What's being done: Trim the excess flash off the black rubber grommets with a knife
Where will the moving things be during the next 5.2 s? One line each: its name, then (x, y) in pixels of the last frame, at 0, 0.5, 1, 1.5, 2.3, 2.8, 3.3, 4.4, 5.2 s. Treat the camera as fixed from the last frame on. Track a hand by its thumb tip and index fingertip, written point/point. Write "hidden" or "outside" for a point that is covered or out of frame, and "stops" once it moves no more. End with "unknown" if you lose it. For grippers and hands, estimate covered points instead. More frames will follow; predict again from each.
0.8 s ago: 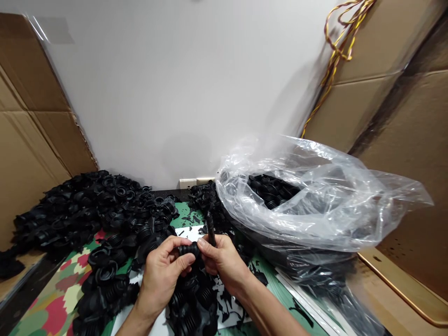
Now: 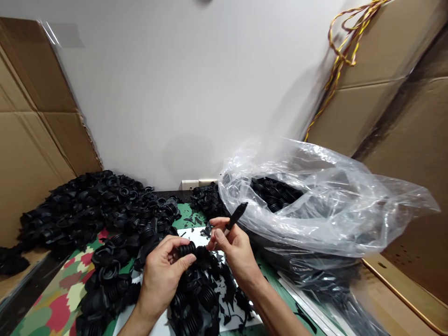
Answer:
black-handled trimming knife: (233, 219) (236, 232) (223, 246) (223, 241) (228, 237) (225, 245) (244, 227) (219, 230) (217, 232)
left hand: (193, 253)/(191, 245) (193, 250)/(190, 246) (196, 253)/(197, 241) (192, 251)/(192, 246) (189, 251)/(195, 251) (191, 252)/(197, 252) (193, 253)/(195, 249) (192, 253)/(191, 238) (192, 253)/(190, 241)
right hand: (216, 225)/(211, 224) (216, 228)/(215, 247) (199, 248)/(205, 258) (198, 244)/(204, 253) (203, 245)/(202, 246) (201, 249)/(199, 257) (220, 226)/(218, 229) (200, 243)/(206, 252) (198, 244)/(204, 253)

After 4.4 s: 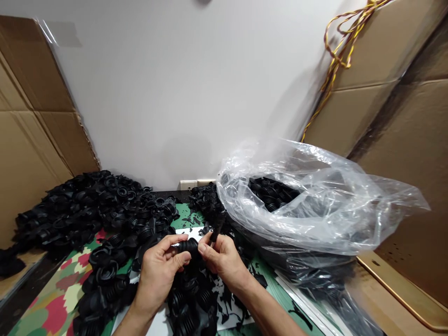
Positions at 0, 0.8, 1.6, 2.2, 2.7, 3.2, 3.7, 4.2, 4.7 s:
black-handled trimming knife: (217, 230) (215, 232) (211, 234) (212, 233) (212, 233) (211, 232) (213, 232) (224, 238) (221, 241)
left hand: (190, 253)/(189, 239) (190, 253)/(189, 241) (191, 256)/(190, 244) (188, 255)/(188, 244) (191, 254)/(189, 242) (189, 254)/(189, 245) (189, 252)/(189, 249) (188, 252)/(189, 251) (189, 253)/(191, 253)
right hand: (198, 243)/(204, 252) (196, 244)/(202, 253) (193, 246)/(198, 255) (193, 248)/(199, 255) (193, 247)/(199, 255) (192, 246)/(197, 255) (199, 241)/(197, 250) (199, 246)/(198, 244) (196, 248)/(196, 248)

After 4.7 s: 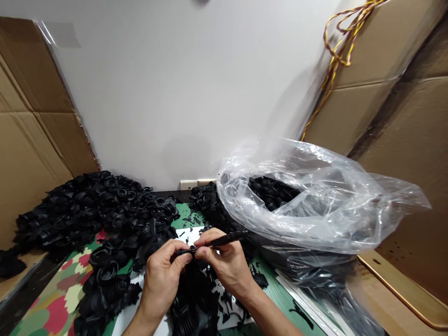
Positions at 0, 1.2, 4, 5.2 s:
black-handled trimming knife: (222, 241) (205, 235) (163, 268) (248, 239)
black ribbed rubber grommet: hidden hidden (188, 232) (185, 249)
bunch of black rubber grommets with flash: (193, 303) (193, 303) (184, 319) (196, 231)
left hand: (189, 252)/(192, 253) (199, 261)/(194, 246) (191, 228)/(188, 221) (190, 253)/(181, 240)
right hand: (197, 248)/(196, 248) (193, 247)/(197, 258) (178, 267)/(179, 265) (226, 240)/(223, 239)

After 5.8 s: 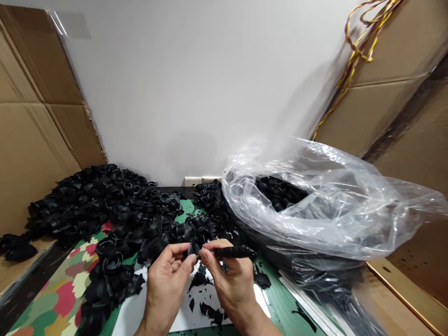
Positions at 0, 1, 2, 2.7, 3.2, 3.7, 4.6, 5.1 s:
black-handled trimming knife: (228, 252) (203, 250) (223, 246) (227, 243) (216, 253) (233, 218) (230, 230) (227, 238)
left hand: (196, 257)/(188, 248) (194, 260)/(186, 253) (186, 247)/(176, 246) (203, 253)/(193, 241) (204, 260)/(204, 246) (200, 263)/(200, 249) (190, 244)/(188, 235) (195, 248)/(188, 238)
right hand: (205, 253)/(202, 253) (200, 251)/(204, 263) (207, 249)/(203, 250) (211, 245)/(205, 242) (212, 251)/(209, 259) (230, 219)/(231, 229) (218, 231)/(212, 237) (213, 238)/(208, 240)

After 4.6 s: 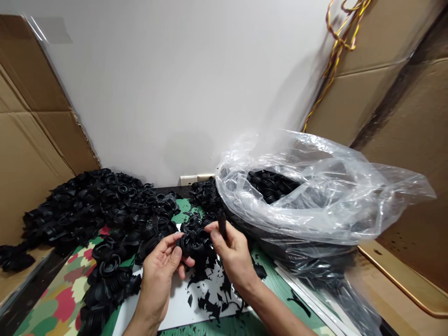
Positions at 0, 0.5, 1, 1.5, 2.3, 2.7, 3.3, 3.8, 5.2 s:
black-handled trimming knife: (223, 227) (219, 235) (217, 235) (216, 234) (227, 229) (206, 225) (190, 254) (207, 243) (218, 243)
black ribbed rubber grommet: (186, 245) (189, 244) (190, 245) (189, 245) (163, 239) (178, 243) hidden hidden hidden
black ribbed rubber grommet: hidden hidden hidden hidden hidden hidden hidden (185, 241) (197, 248)
bunch of black rubber grommets with flash: (197, 229) (197, 229) (197, 229) (197, 229) (197, 229) (196, 242) (182, 297) (202, 277) (213, 273)
left hand: (184, 243)/(183, 235) (189, 246)/(184, 237) (190, 248)/(185, 238) (190, 248)/(186, 238) (166, 241)/(159, 234) (176, 242)/(176, 230) (164, 220)/(161, 228) (181, 230)/(187, 245) (200, 253)/(195, 235)
right hand: (211, 229)/(206, 234) (205, 236)/(202, 238) (204, 232)/(202, 243) (206, 230)/(201, 240) (217, 227)/(217, 236) (202, 234)/(194, 232) (199, 258)/(196, 262) (203, 238)/(192, 232) (203, 247)/(202, 243)

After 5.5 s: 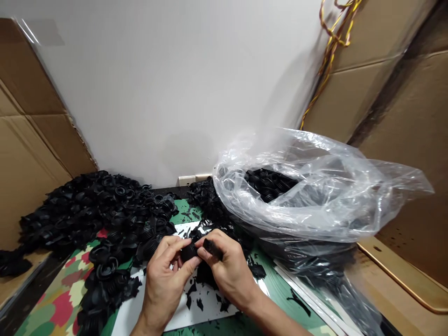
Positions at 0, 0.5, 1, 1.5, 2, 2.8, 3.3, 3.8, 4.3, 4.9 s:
black-handled trimming knife: (212, 249) (199, 277) (223, 236) (217, 236) (219, 234) (212, 241) (214, 238) (218, 235) stops
black ribbed rubber grommet: (189, 252) (191, 259) (195, 249) (194, 249) (195, 252) (187, 251) (192, 251) (194, 252) (191, 248) (180, 245)
left hand: (196, 257)/(193, 242) (199, 263)/(201, 249) (197, 262)/(191, 243) (192, 253)/(188, 240) (192, 251)/(189, 244) (187, 244)/(189, 255) (199, 260)/(194, 239) (197, 255)/(194, 245) (193, 246)/(192, 243) (178, 239)/(186, 241)
right hand: (205, 250)/(197, 252) (210, 256)/(204, 260) (207, 238)/(216, 252) (199, 250)/(207, 258) (199, 244)/(210, 253) (191, 260)/(194, 254) (198, 252)/(202, 256) (199, 246)/(207, 253) (201, 240)/(206, 248) (197, 242)/(201, 247)

